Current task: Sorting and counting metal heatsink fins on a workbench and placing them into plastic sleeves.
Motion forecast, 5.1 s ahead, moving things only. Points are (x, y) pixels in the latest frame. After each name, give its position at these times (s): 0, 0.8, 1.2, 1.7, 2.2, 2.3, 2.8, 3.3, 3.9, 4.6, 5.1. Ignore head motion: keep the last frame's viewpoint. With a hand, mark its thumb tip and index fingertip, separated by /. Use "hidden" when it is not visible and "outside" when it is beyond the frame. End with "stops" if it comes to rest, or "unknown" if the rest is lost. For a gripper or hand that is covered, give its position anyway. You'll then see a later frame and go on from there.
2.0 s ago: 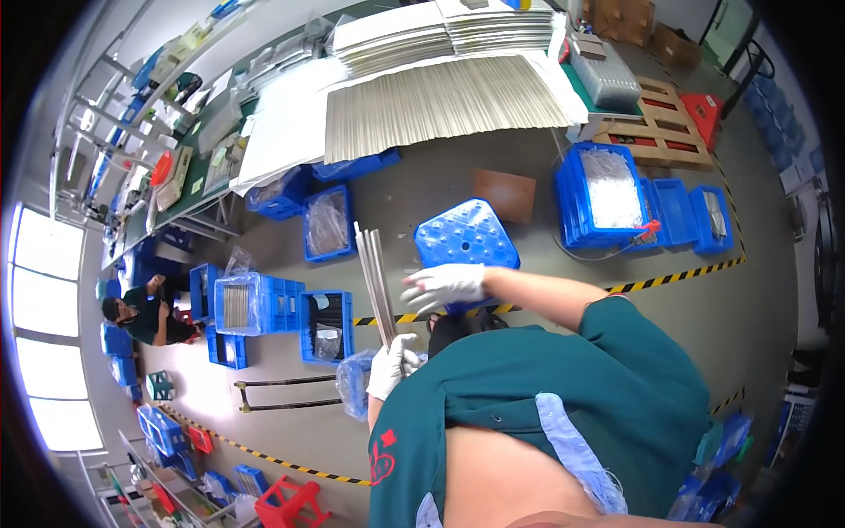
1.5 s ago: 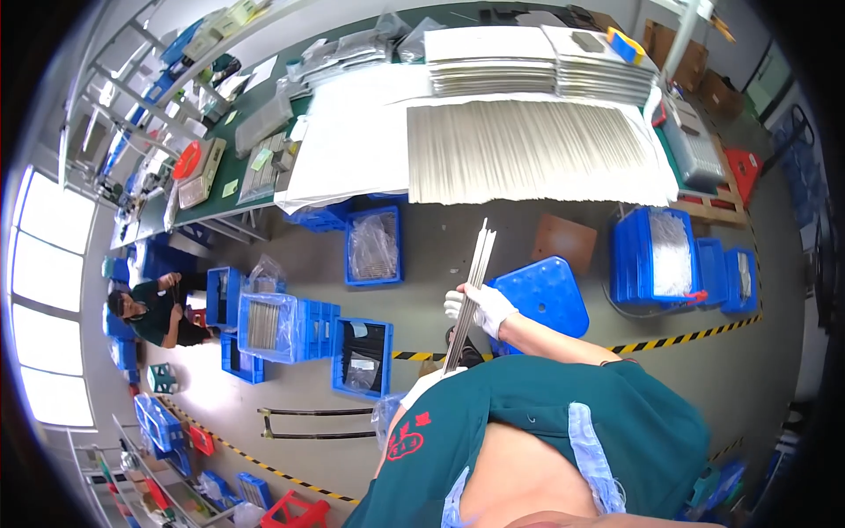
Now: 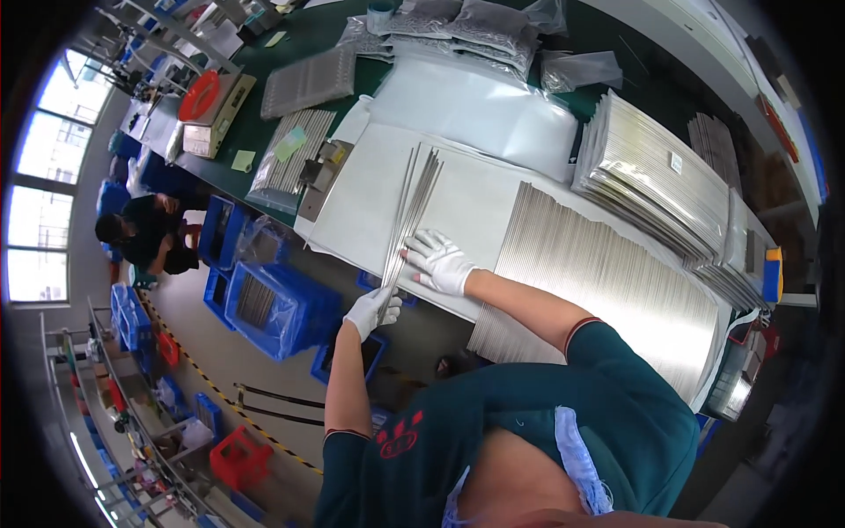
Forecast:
small bundle of thin metal rods: (412, 224) (438, 174) (439, 228) (440, 283) (441, 279) (437, 272) (443, 240) (450, 283) (433, 224) (453, 272) (466, 289)
left hand: (388, 288)/(396, 293) (419, 277)/(396, 246) (474, 222)/(481, 221) (470, 294)/(482, 270) (476, 296)/(490, 263) (476, 286)/(488, 253) (479, 249)/(493, 241) (487, 308)/(504, 287) (445, 242)/(426, 191) (459, 293)/(465, 283) (474, 315)/(474, 304)
right hand: (414, 276)/(403, 251) (409, 193)/(417, 217) (419, 264)/(419, 240) (446, 258)/(430, 291) (427, 256)/(422, 270) (432, 251)/(427, 267) (445, 245)/(446, 260) (432, 242)/(432, 247) (407, 244)/(410, 249) (459, 289)/(468, 269) (473, 321)/(477, 316)

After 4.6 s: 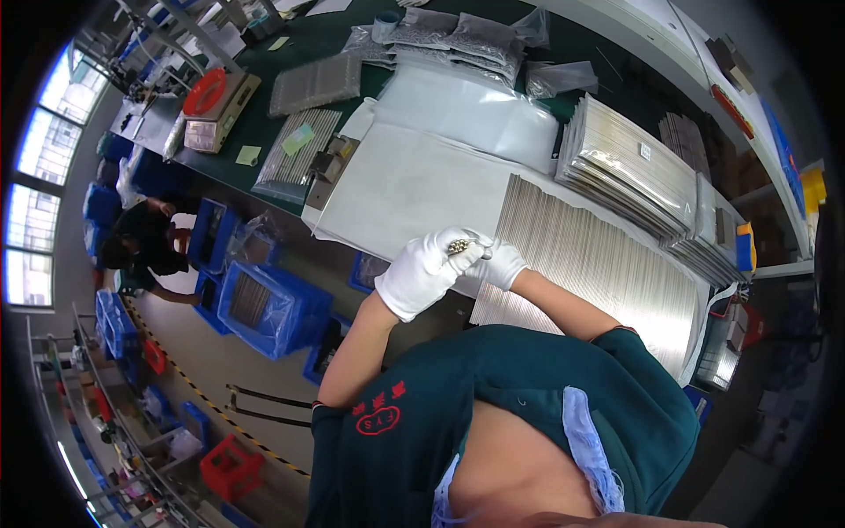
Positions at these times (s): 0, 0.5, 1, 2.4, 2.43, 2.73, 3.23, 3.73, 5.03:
small bundle of thin metal rods: (459, 248) (471, 267) (445, 220) (468, 255) (468, 256) (480, 265) (500, 276) (474, 190) (460, 215)
left hand: (476, 251)/(479, 244) (488, 271)/(487, 263) (464, 216)/(469, 207) (486, 260)/(495, 248) (486, 260)/(495, 250) (495, 271)/(505, 263) (509, 284)/(519, 273) (468, 217)/(447, 169) (488, 220)/(494, 214)
right hand: (460, 271)/(467, 254) (471, 305)/(474, 300) (487, 217)/(487, 209) (478, 258)/(471, 245) (478, 260)/(471, 246) (488, 239)/(467, 271) (460, 230)/(461, 235) (448, 215)/(438, 209) (436, 249)/(433, 232)

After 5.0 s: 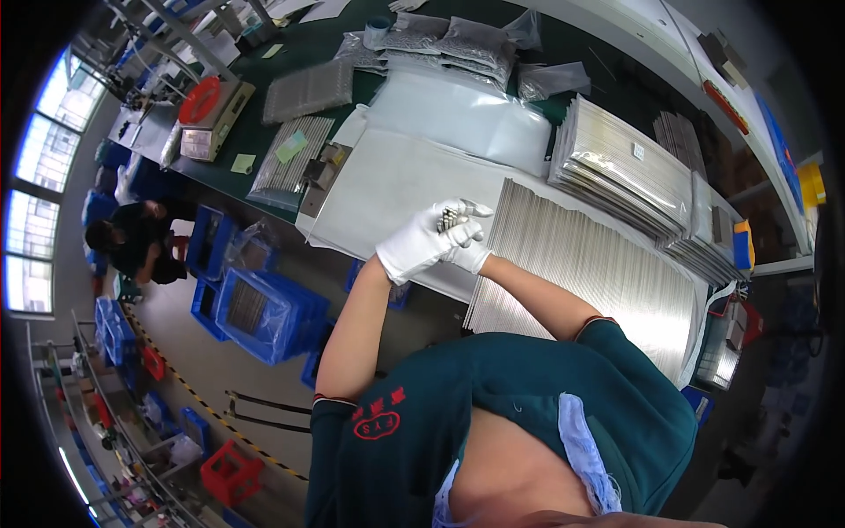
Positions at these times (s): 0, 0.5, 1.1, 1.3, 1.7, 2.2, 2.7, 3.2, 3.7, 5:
small bundle of thin metal rods: (450, 220) (443, 228) (456, 237) (459, 238) (458, 241) (470, 256) hidden hidden hidden hidden
wide row of thin metal rods: (591, 268) (591, 268) (591, 268) (591, 268) (591, 268) (591, 268) (591, 268) (591, 268) (591, 268) (605, 298)
left hand: (477, 225)/(484, 219) (427, 271)/(425, 282) (436, 302)/(438, 304) (428, 301)/(427, 299) (430, 369)/(428, 366) (435, 331)/(431, 325) (546, 371)/(541, 362) (642, 378)/(657, 366) (654, 381)/(667, 368) (649, 385)/(664, 370)
right hand: (429, 254)/(425, 238) (423, 262)/(425, 285) (449, 286)/(452, 266) (446, 272)/(442, 243) (448, 271)/(440, 240) (518, 330)/(510, 293) (616, 382)/(633, 359) (660, 403)/(672, 398) (657, 394)/(670, 387) (657, 392)/(673, 385)

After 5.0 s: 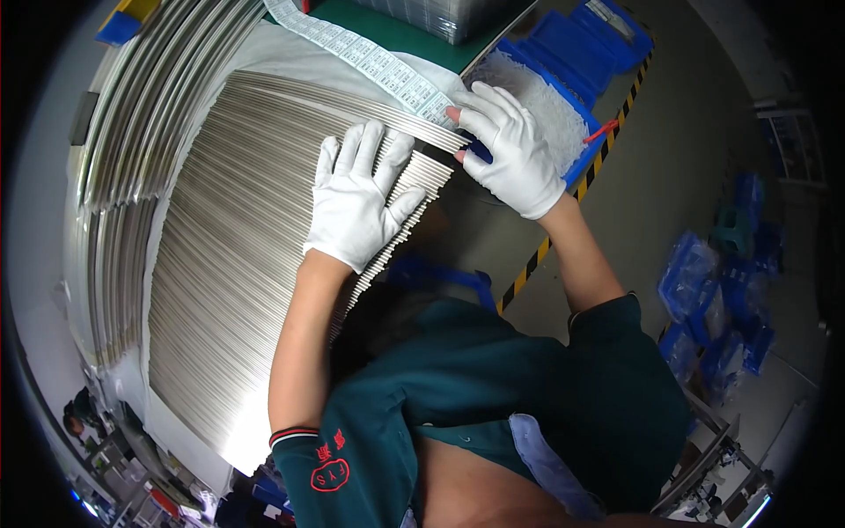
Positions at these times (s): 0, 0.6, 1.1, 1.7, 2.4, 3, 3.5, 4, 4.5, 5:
right hand: (462, 155)/(451, 114) (457, 167)/(438, 129) (455, 163)/(433, 128) (445, 183)/(415, 147) (438, 183)/(412, 149) (428, 194)/(403, 161) (424, 198)/(401, 164) (418, 208)/(394, 175) (414, 214)/(387, 184) (405, 216)/(383, 182)

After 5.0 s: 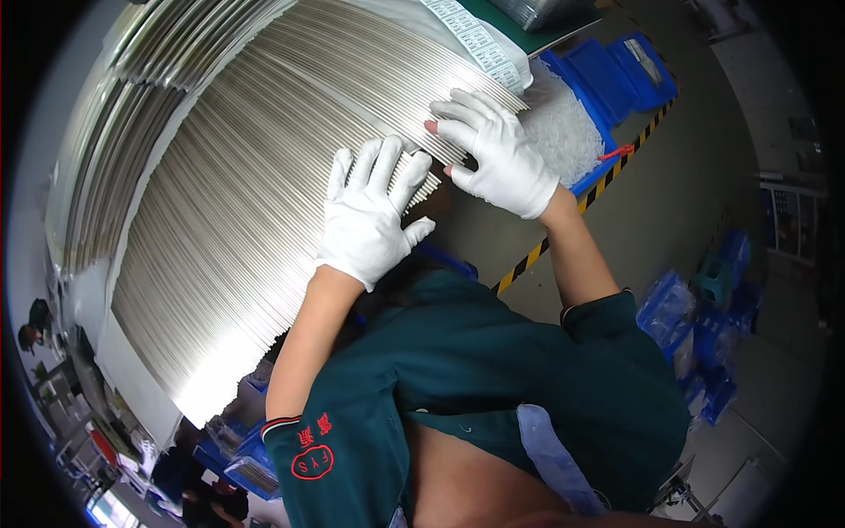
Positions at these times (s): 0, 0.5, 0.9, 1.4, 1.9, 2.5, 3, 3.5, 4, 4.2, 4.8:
wide row of thin metal rods: (273, 182) (271, 185) (268, 189) (263, 192) (261, 192) (260, 195) (259, 197) (256, 201) (255, 206) stops
left hand: (426, 221)/(425, 159) (421, 225)/(416, 161) (417, 231)/(409, 166) (412, 234)/(403, 173) (408, 237)/(399, 173) (403, 240)/(390, 179) (398, 243)/(380, 180) (392, 249)/(372, 184) (388, 251)/(365, 192) (387, 252)/(364, 192) (380, 257)/(350, 198)
right hand: (448, 163)/(438, 125) (445, 176)/(420, 138) (440, 178)/(414, 142) (435, 181)/(410, 148) (428, 182)/(403, 148) (418, 196)/(389, 165) (408, 198)/(386, 166) (404, 198)/(383, 164) (400, 208)/(371, 179) (397, 210)/(366, 181) (387, 217)/(360, 189)

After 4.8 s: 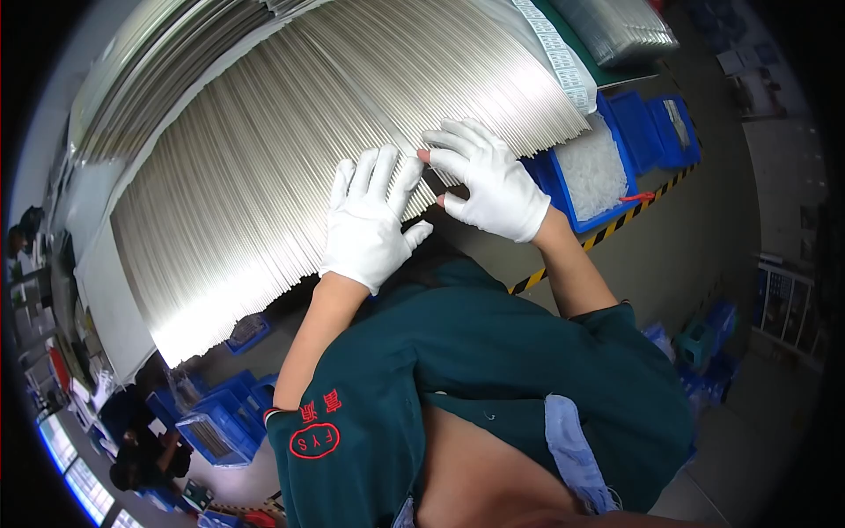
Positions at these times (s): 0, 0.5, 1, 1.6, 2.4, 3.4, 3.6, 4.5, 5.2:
wide row of thin metal rods: (314, 143) (310, 145) (310, 148) (308, 153) (308, 156) (303, 158) (301, 160) (298, 164) (291, 173)
left hand: (425, 225)/(417, 159) (420, 225)/(411, 160) (418, 224)/(404, 164) (414, 221)/(394, 168) (407, 222)/(380, 171) (394, 225)/(364, 180) (393, 226)/(364, 181) (377, 234)/(344, 192) (372, 238)/(339, 196)
right hand: (445, 187)/(429, 153) (437, 192)/(416, 157) (434, 194)/(412, 160) (424, 201)/(403, 166) (414, 207)/(388, 172) (397, 214)/(373, 179) (397, 213)/(372, 176) (385, 223)/(354, 191) (378, 224)/(344, 191)

